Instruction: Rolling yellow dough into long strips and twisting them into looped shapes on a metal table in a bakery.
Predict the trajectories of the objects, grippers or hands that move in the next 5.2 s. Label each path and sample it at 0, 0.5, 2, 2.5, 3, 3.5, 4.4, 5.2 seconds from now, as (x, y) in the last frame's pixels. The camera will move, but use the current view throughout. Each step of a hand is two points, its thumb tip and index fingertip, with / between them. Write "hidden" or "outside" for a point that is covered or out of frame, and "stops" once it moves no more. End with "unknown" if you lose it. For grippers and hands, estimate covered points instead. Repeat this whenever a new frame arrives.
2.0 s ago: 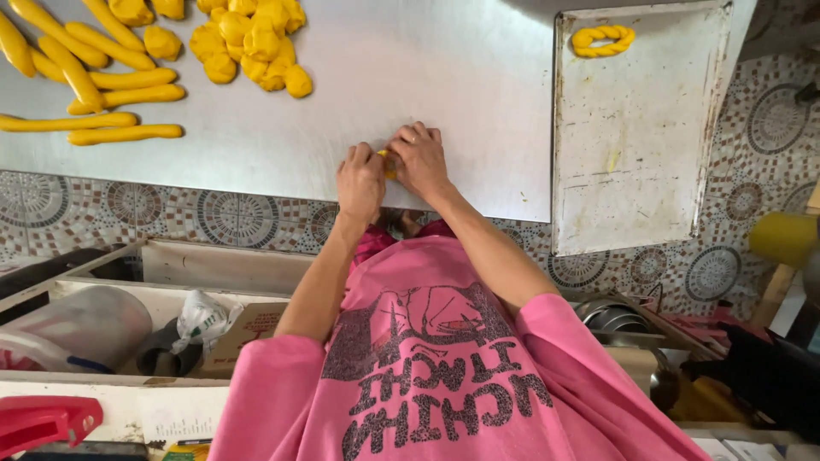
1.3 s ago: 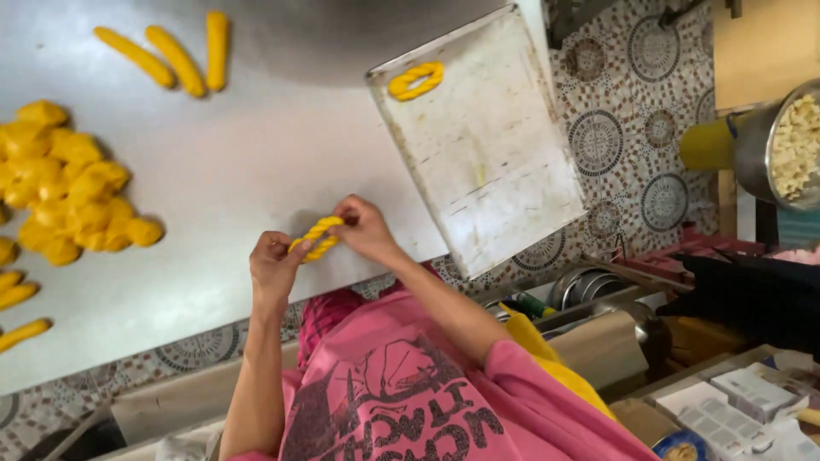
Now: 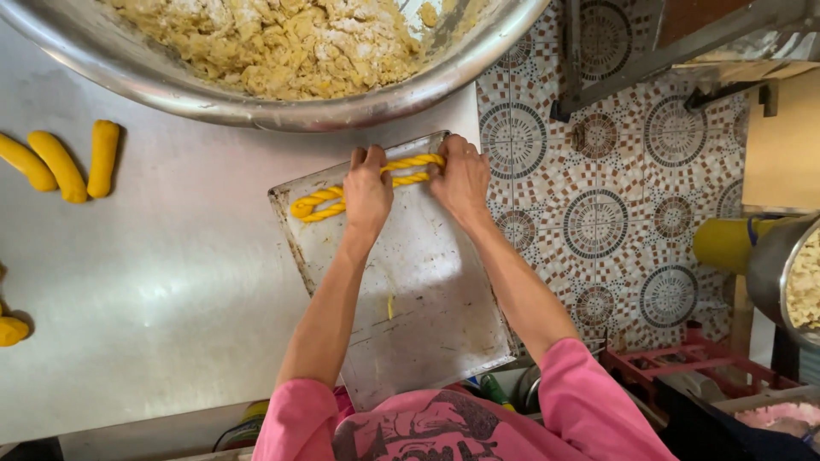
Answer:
twisted yellow dough loop: (410, 169) (402, 173) (407, 170) (413, 194) stops
long yellow dough strip: outside outside outside outside outside outside (87, 413) (162, 393)
rectangular metal baking tray: (395, 266) (395, 266) (395, 266) (402, 286) (381, 258) (381, 258) (381, 258) (403, 290)
left hand: (388, 175)/(384, 168) (358, 180)/(359, 177) (390, 195)/(401, 179) (272, 233)/(278, 218) outside outside outside (327, 347)/(313, 301)
right hand: (432, 172)/(442, 160) (423, 172)/(435, 162) (425, 168)/(430, 167) (333, 239)/(333, 218) (357, 336)/(365, 323) (226, 381)/(237, 363) (159, 413)/(141, 401) (393, 387)/(394, 389)

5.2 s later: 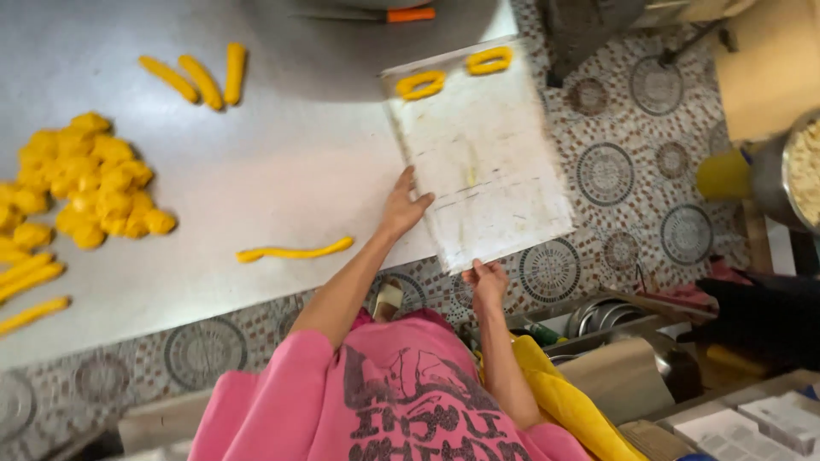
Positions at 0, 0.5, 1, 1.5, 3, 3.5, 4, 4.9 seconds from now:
long yellow dough strip: (296, 252) (293, 252) (281, 217) (284, 209) (279, 257) (281, 259) (283, 234) (289, 249)
rectangular metal baking tray: (478, 154) (492, 136) stops
left hand: (430, 194)/(409, 164) (279, 261)/(277, 233) (256, 218)/(236, 188) (232, 197)/(201, 169) (272, 283)/(246, 258) (249, 295)/(211, 275) (246, 267)/(220, 242) (209, 290)/(205, 282)
right hand: (476, 258)/(477, 260) (336, 290)/(335, 257) (288, 220)/(288, 175) (308, 167)/(324, 124) (300, 280)/(288, 247) (285, 286)/(279, 246) (253, 265)/(248, 221) (359, 252)/(363, 216)

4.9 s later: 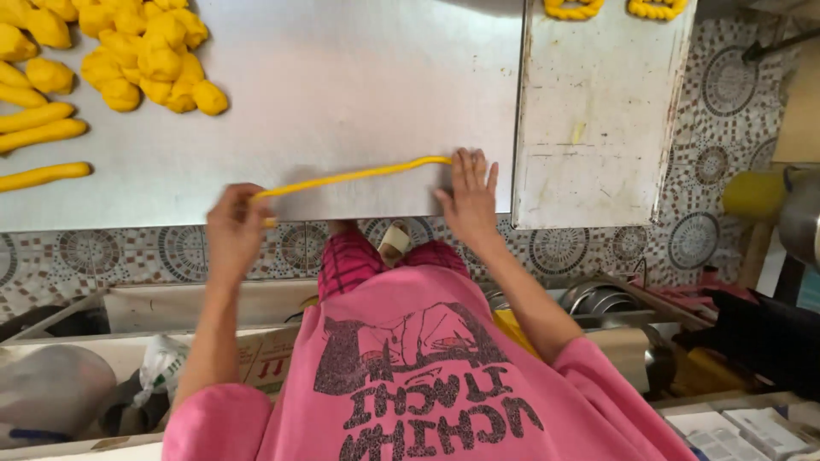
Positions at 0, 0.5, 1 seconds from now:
long yellow dough strip: (356, 174) (345, 158) (347, 145)
left hand: (264, 200)/(261, 189) (382, 160)/(362, 122) (355, 140)/(334, 100)
right hand: (429, 196)/(445, 157) (423, 115)/(457, 68) (431, 132)/(448, 80)

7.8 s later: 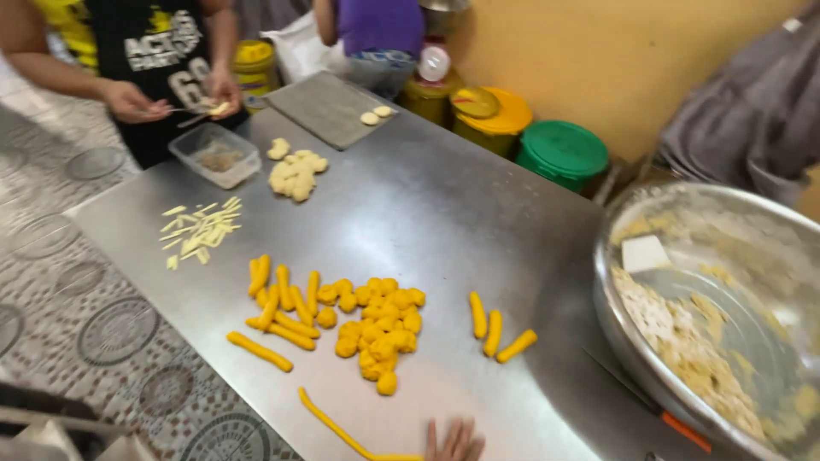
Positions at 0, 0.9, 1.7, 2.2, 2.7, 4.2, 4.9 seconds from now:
long yellow dough strip: (378, 456) outside (419, 438) outside (543, 449) (712, 357) (618, 248)
left hand: (491, 460)/(484, 414) outside/(390, 443) (359, 400)/(356, 363) outside (398, 436)/(407, 424) (814, 256)/outside (775, 204)/(812, 178)

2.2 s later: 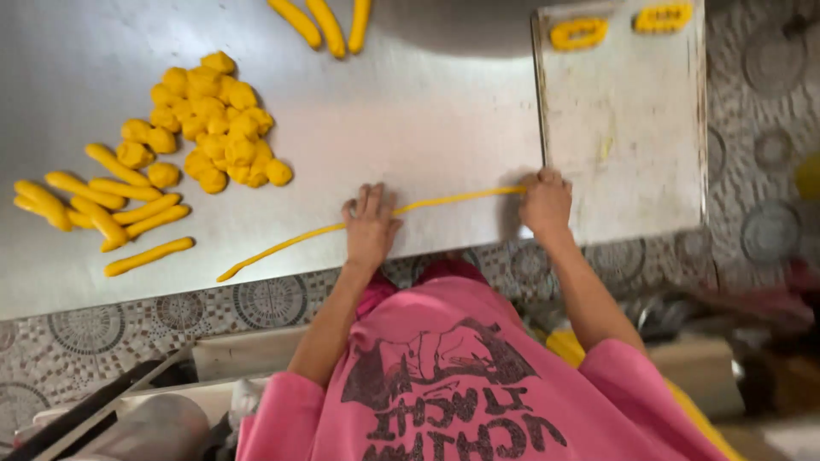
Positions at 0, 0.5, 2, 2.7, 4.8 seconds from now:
long yellow dough strip: (378, 216) (409, 136) outside outside outside
left hand: (395, 220)/(389, 196) (292, 238)/(291, 222) unknown
right hand: (522, 200)/(526, 184) (578, 28)/outside outside outside (397, 38)/(387, 29)

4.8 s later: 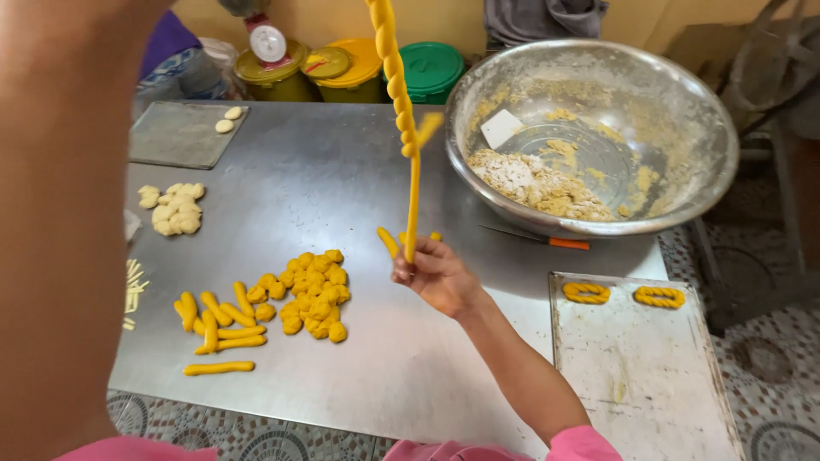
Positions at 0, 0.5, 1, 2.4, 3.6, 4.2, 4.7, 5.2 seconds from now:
long yellow dough strip: (405, 118) (400, 121) (431, 315) (432, 373) (427, 392) stops
right hand: (415, 255)/(411, 251) (408, 260)/(397, 230) (504, 310)/(496, 311) (477, 369)/(492, 339) (411, 429)/(407, 411) (404, 420)/(405, 416) (404, 416)/(405, 409) (412, 420)/(413, 415)

